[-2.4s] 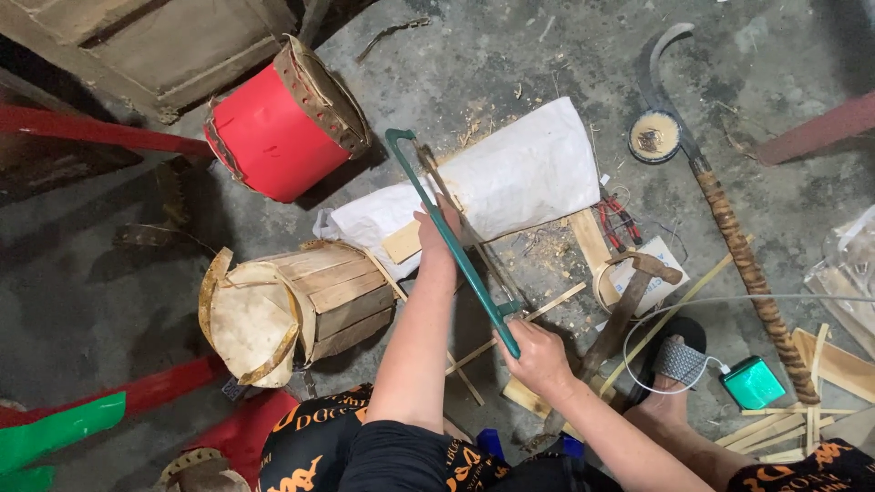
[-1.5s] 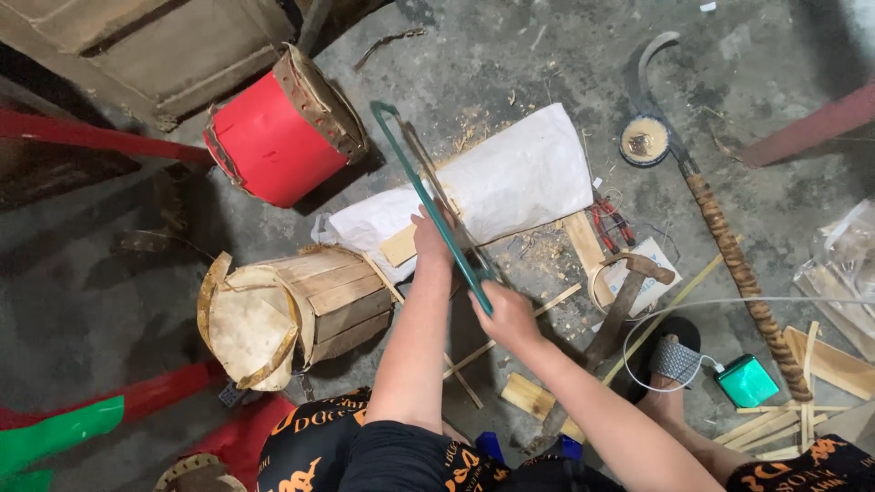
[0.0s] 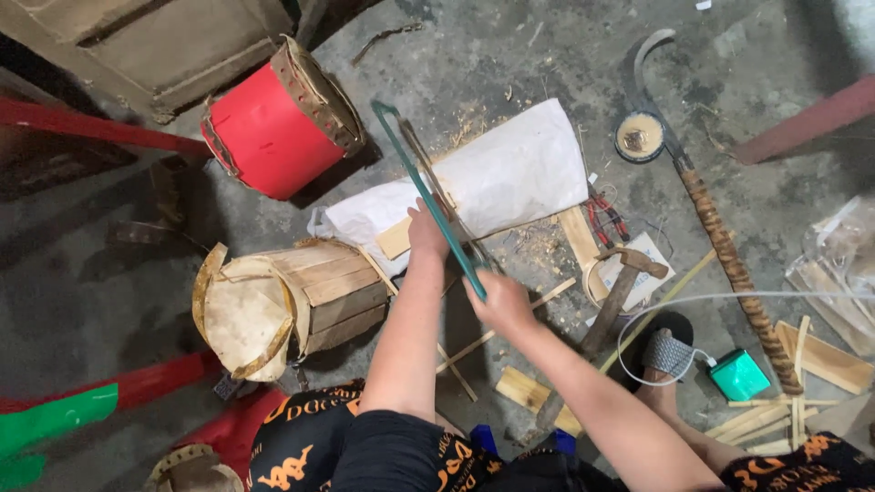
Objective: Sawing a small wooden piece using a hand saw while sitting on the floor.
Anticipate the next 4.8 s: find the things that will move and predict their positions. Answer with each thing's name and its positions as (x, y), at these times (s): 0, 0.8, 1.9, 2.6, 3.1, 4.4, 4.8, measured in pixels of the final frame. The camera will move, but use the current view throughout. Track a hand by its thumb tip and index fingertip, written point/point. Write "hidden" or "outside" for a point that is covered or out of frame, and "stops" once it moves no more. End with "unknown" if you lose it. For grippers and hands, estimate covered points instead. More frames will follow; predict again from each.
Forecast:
green hacksaw: (432, 202) (450, 227) (441, 215) (419, 187) (425, 193) (440, 201) (459, 187)
small flat wooden slat: (412, 231) (415, 228) (413, 227) (413, 231) (413, 228) (416, 232) (418, 213)
left hand: (434, 220)/(428, 203) (443, 210)/(426, 202) (440, 213)/(426, 205) (440, 210)/(419, 205) (440, 213)/(425, 204) (437, 223)/(432, 200) (437, 200)/(438, 202)
right hand: (464, 283)/(479, 295) (483, 313)/(496, 324) (477, 301)/(485, 308) (461, 279)/(473, 285) (468, 284)/(477, 292) (480, 280)/(493, 297) (490, 281)/(499, 301)

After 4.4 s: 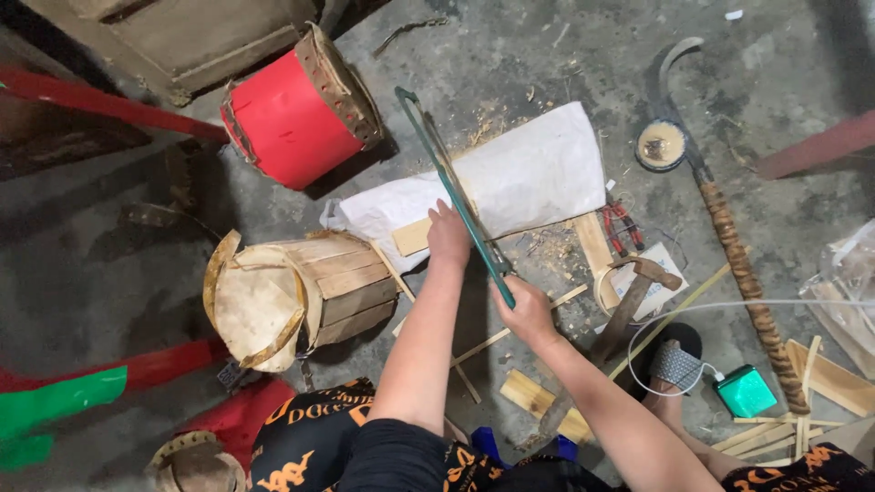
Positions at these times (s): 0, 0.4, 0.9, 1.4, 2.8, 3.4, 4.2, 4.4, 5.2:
green hacksaw: (457, 200) (478, 186) (475, 202) (455, 227) (461, 235) (451, 216) (554, 213) (547, 216) (491, 225)
small flat wooden slat: (429, 230) (432, 211) (428, 226) (427, 230) (430, 229) (432, 229) (435, 237) (435, 235) (427, 220)
left hand: (450, 221)/(447, 198) (452, 198)/(452, 201) (443, 222)/(446, 219) (439, 219)/(444, 219) (451, 218)/(451, 222) (450, 219)/(452, 223) (449, 237)/(457, 200) (451, 237)/(458, 200) (442, 190)/(440, 190)
right hand: (493, 281)/(504, 299) (505, 283)/(512, 303) (509, 305)/(517, 321) (503, 325)/(514, 334) (505, 331)/(516, 338) (491, 311)/(504, 319) (573, 334)/(581, 365) (566, 332)/(574, 360) (525, 321)/(533, 340)

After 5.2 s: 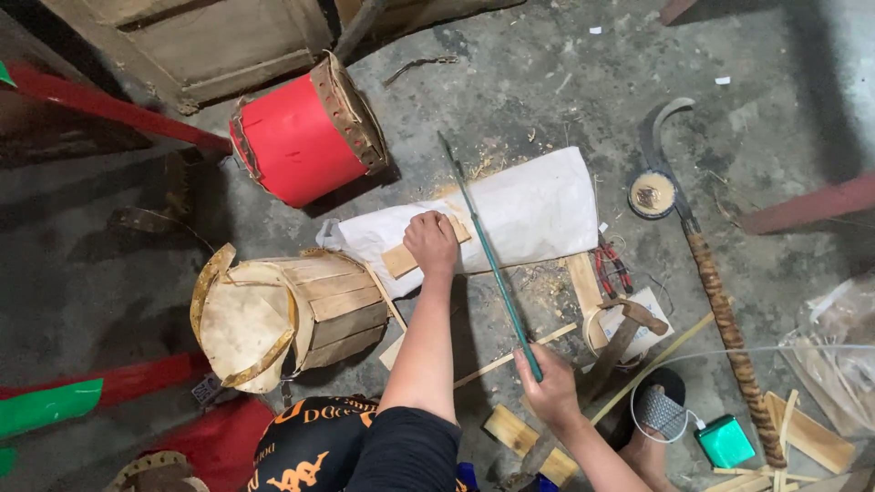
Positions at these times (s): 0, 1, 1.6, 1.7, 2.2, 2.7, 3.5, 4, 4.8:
green hacksaw: (489, 257) (463, 267) (437, 219) (439, 223) (437, 221) (443, 224) (441, 217) (439, 220) (463, 253)
right hand: (517, 354)/(524, 374) (499, 361)/(509, 370) (471, 308)/(479, 318) (472, 317)/(481, 328) (472, 313)/(479, 322) (477, 314)/(485, 330) (472, 307)/(480, 317) (473, 313)/(480, 319) (496, 340)/(498, 348)

